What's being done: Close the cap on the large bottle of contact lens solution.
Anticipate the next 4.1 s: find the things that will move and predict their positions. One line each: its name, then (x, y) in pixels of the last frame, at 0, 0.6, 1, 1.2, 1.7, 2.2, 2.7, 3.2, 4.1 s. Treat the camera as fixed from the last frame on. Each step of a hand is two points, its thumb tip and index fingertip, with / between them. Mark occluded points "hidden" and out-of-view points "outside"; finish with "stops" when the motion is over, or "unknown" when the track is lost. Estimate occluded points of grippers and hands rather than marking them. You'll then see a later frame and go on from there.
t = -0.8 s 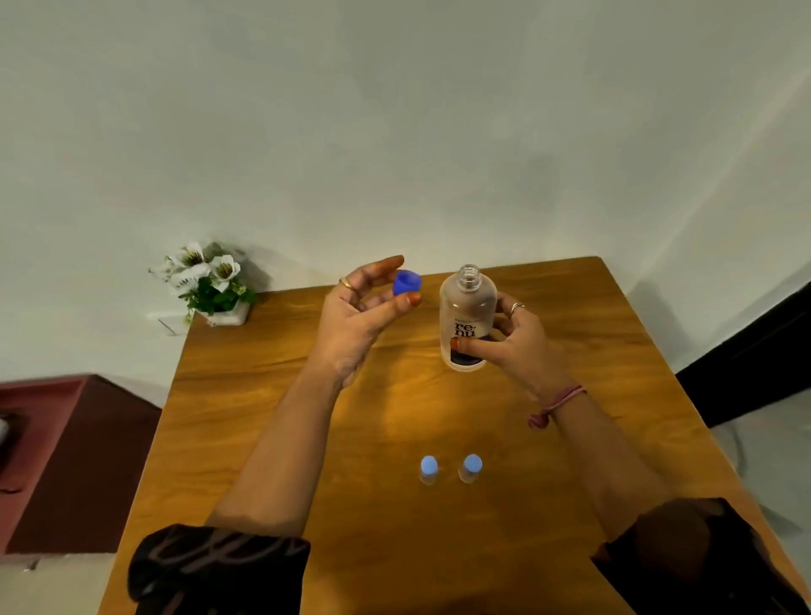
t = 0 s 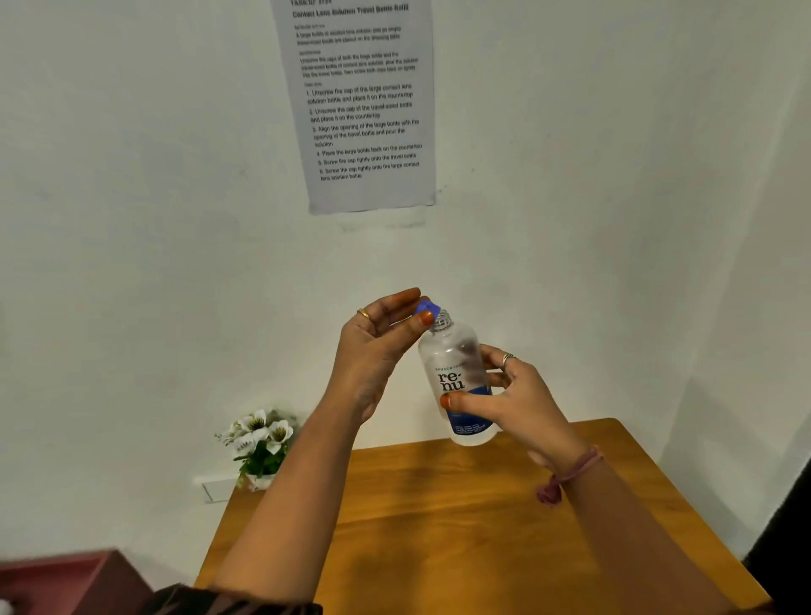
large clear Renu solution bottle: (459, 380) (442, 373) (438, 372) (439, 371) (436, 371) (438, 376) (440, 379) (437, 382) (442, 397)
dark blue bottle cap: (427, 309) (428, 299) (425, 300) (425, 298) (425, 299) (428, 303) (431, 303) (429, 309) (435, 329)
left hand: (431, 321)/(423, 294) (427, 303)/(426, 277) (434, 288)/(426, 281) (431, 292)/(426, 282) (435, 280)/(437, 281) (431, 284)/(441, 282) (429, 281)/(441, 283) (426, 286)/(441, 288) (431, 312)/(445, 305)
right hand: (446, 397)/(464, 343) (428, 383)/(451, 335) (425, 381)/(446, 334) (424, 381)/(445, 335) (423, 382)/(444, 336) (423, 387)/(443, 344) (424, 390)/(443, 349) (421, 393)/(441, 349) (428, 410)/(448, 365)

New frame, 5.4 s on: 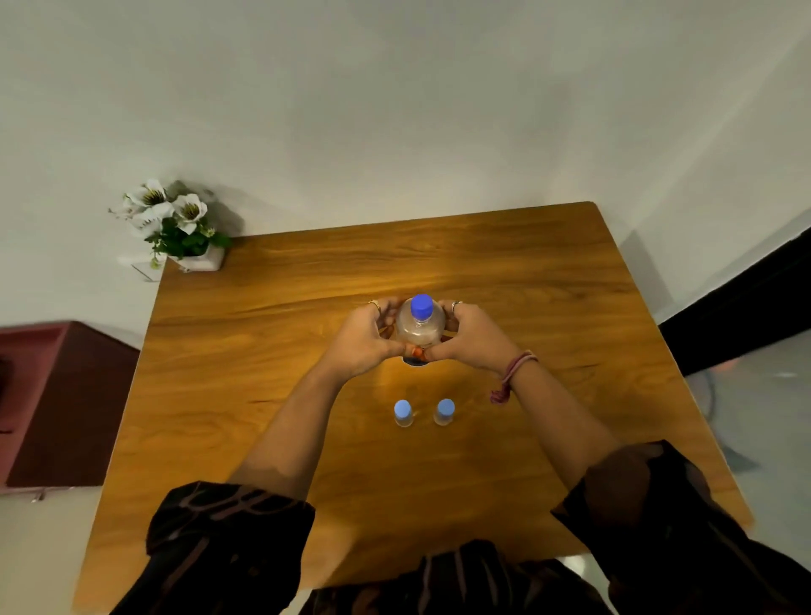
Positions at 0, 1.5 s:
large clear Renu solution bottle: (419, 332) (421, 358)
dark blue bottle cap: (422, 307) (420, 334)
left hand: (419, 355)/(410, 305) (423, 381)/(403, 319)
right hand: (419, 359)/(422, 313) (450, 364)/(435, 324)

